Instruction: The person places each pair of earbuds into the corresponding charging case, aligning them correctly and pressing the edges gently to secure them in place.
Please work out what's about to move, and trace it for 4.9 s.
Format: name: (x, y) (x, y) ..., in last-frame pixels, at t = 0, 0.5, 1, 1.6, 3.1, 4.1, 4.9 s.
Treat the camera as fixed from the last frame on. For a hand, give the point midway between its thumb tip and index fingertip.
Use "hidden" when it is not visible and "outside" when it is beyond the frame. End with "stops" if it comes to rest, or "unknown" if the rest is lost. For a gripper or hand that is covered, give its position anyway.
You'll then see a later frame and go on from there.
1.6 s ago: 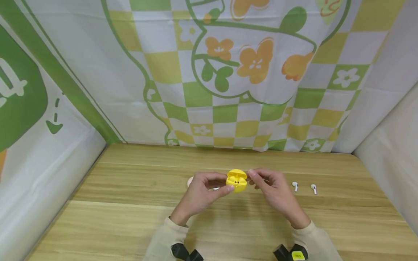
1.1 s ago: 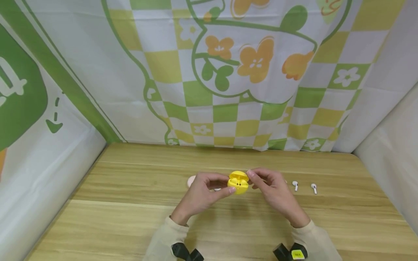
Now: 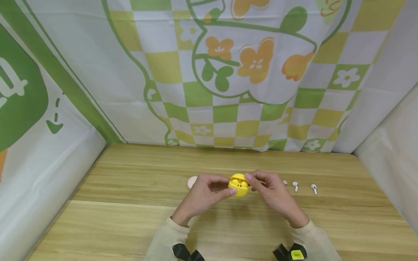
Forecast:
yellow charging case: (238, 186) (237, 184) (236, 184) (236, 180) (190, 168) (153, 170) (152, 171)
left hand: (230, 186) (229, 185) (228, 184) (227, 181) (187, 168) (150, 170) (184, 173)

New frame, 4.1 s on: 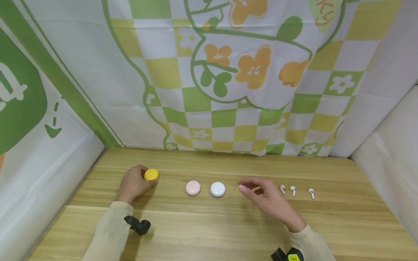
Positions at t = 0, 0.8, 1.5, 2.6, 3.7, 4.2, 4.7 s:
pink charging case: (193, 188) (193, 188) (192, 187) (203, 181) (226, 194) (227, 192) (231, 185)
left hand: (148, 175) (182, 178) (191, 187) (200, 181) (224, 194) (224, 192) (223, 184)
right hand: (232, 184) (235, 182) (237, 185) (236, 186) (226, 193) (227, 191) (230, 186)

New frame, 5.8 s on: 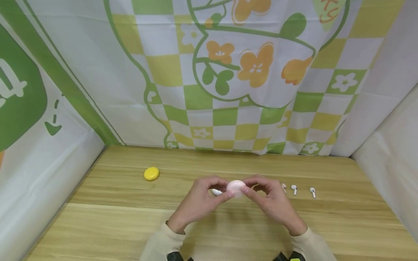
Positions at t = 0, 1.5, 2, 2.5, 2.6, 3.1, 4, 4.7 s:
pink charging case: (236, 188) (228, 179) (229, 180) (230, 181) (230, 181) (231, 181) stops
pink earbud: (270, 186) (270, 186) (268, 185) (267, 184) (266, 182) (263, 177) (256, 177) (248, 182)
left hand: (228, 190) (219, 183) (220, 184) (220, 185) (221, 185) (221, 185) (222, 186) (223, 188)
right hand: (235, 185) (262, 182) (264, 187) (261, 184) (260, 182) (257, 177) (250, 176) (243, 181)

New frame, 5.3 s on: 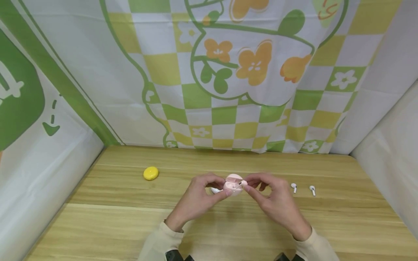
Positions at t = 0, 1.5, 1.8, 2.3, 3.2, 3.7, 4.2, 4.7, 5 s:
pink earbud: (242, 183) (239, 185) (239, 185) (237, 181) (235, 179) stops
right hand: (237, 182) (236, 184) (236, 183) (236, 182) (236, 185) (264, 176) (272, 181) (271, 186) (271, 185)

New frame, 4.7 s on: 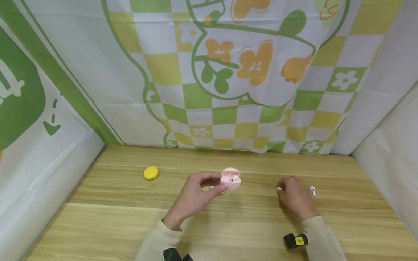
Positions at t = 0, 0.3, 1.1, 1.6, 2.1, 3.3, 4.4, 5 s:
pink charging case: (231, 179) (231, 179) (231, 180) (232, 180) (231, 179) (237, 187) (238, 190) (235, 183)
pink earbud: (280, 188) (280, 187) (276, 182) (269, 181) (264, 182) (248, 186) (237, 187) (231, 181)
left hand: (221, 182) (222, 181) (222, 181) (222, 181) (222, 181) (228, 190) (231, 190) (227, 185)
right hand: (271, 187) (271, 186) (266, 180) (260, 179) (255, 181) (241, 185) (235, 186) (243, 179)

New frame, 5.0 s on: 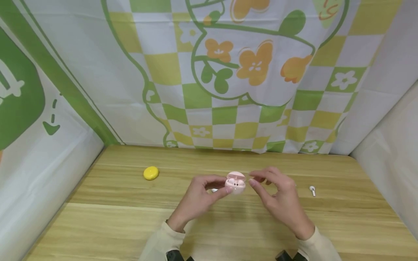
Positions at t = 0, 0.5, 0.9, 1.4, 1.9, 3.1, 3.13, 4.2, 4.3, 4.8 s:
pink charging case: (235, 183) (234, 179) (236, 181) (234, 183) (231, 185) (234, 185) (234, 185) (233, 186) (233, 186) (221, 180)
left hand: (227, 185) (225, 182) (226, 184) (220, 176) (221, 178) (225, 182) (225, 182) (229, 186) (229, 186) (216, 181)
right hand: (242, 179) (234, 184) (233, 185) (232, 187) (228, 188) (231, 186) stops

